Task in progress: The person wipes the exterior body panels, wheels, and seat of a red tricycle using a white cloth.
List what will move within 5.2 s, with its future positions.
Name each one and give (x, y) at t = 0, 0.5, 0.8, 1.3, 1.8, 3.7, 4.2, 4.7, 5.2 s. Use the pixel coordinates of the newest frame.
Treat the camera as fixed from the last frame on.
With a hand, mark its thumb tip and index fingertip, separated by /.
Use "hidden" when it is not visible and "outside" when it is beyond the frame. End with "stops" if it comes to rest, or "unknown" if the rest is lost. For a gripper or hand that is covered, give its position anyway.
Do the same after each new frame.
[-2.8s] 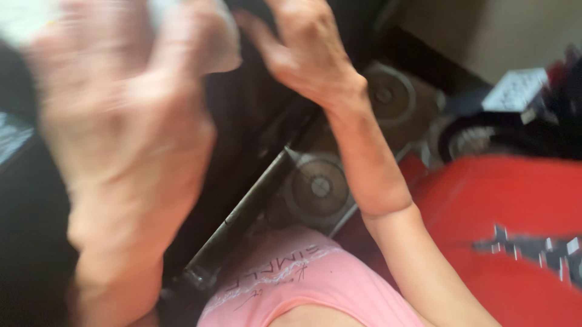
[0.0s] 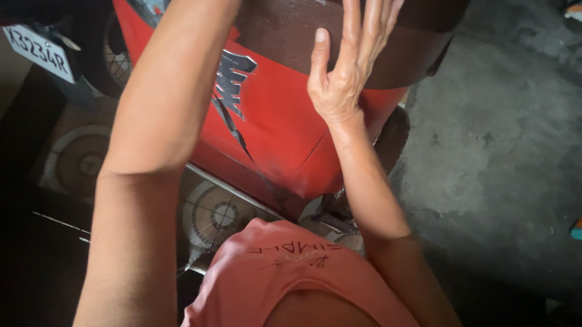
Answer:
white cloth: hidden hidden hidden (229, 16) (246, 9) outside outside (177, 18) (188, 39)
dark rubber strap: (224, 114) (224, 114) (224, 114) (224, 114) (224, 114) (224, 114) (224, 114) (224, 114) (205, 93)
right hand: (323, 32)/outside (350, 38)/(389, 9) (350, 35)/(389, 5) (343, 34)/outside (342, 34)/outside outside unknown

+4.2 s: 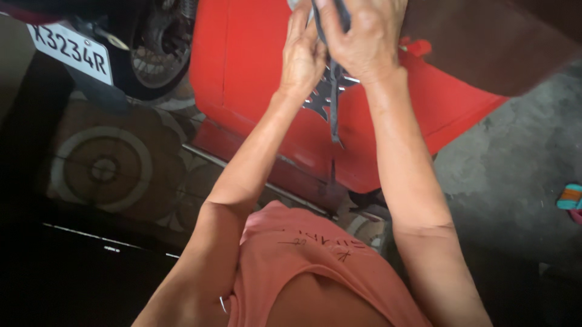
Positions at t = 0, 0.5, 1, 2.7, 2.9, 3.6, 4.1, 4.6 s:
white cloth: (296, 5) (304, 28) (312, 49) hidden (283, 53) (264, 58) (286, 46) (272, 100)
dark rubber strap: (335, 86) (335, 86) (336, 105) (339, 84) (339, 92) (339, 87) stops
left hand: (314, 29)/(309, 2) (295, 27)/(289, 24) (315, 50)/(313, 38) (264, 25)/(263, 36) (262, 56)/(263, 57) (280, 77)/(264, 54) (301, 69)/(290, 38) (276, 116)/(270, 95)

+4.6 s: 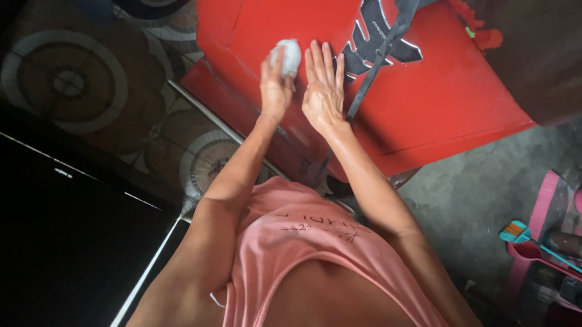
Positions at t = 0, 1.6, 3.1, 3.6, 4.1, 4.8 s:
white cloth: (287, 57) hidden hidden hidden hidden (415, 123)
left hand: (287, 77)/(287, 51) outside (443, 87)/(439, 86) unknown
right hand: (315, 87)/(312, 48) (299, 55)/(303, 15) (471, 111)/(486, 89) (461, 110)/(471, 91) (463, 112)/(466, 92) (471, 115)/(472, 100)

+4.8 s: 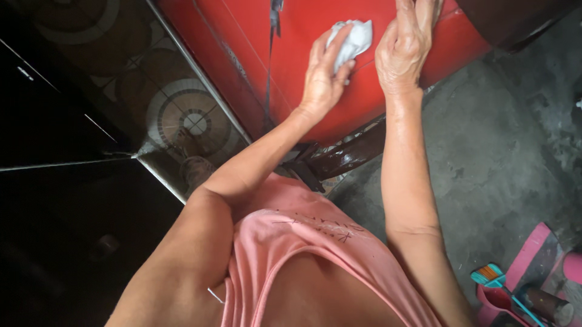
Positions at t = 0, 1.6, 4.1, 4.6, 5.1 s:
white cloth: (350, 41) (366, 32) (395, 63) (365, 82) (252, 109)
left hand: (343, 64)/(337, 30) (361, 31)/(357, 29) (371, 71)/(390, 56) (342, 87)/(362, 78) (251, 111)/(252, 95)

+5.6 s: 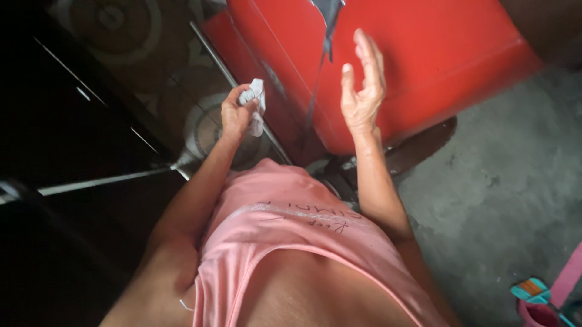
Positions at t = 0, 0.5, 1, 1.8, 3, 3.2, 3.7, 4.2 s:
white cloth: (254, 103) (160, 14) outside outside outside outside outside outside
left hand: (256, 101)/(251, 87) (164, 13)/outside outside outside outside outside outside outside
right hand: (350, 63)/(362, 35) (253, 22)/outside outside outside outside outside outside outside

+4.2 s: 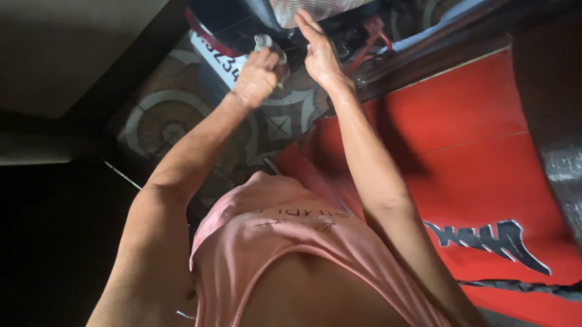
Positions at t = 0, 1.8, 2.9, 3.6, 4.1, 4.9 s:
white cloth: (270, 55) (199, 28) hidden (274, 53) (300, 39) (299, 43)
left hand: (276, 73)/(284, 66) outside outside (273, 76)/(283, 69) (322, 56)/(319, 48) (323, 49)/(323, 42)
right hand: (315, 48)/(297, 17) (278, 63)/(269, 28) (258, 70)/(246, 38) (286, 105)/(288, 89) (320, 119)/(320, 107) (332, 125)/(327, 116)

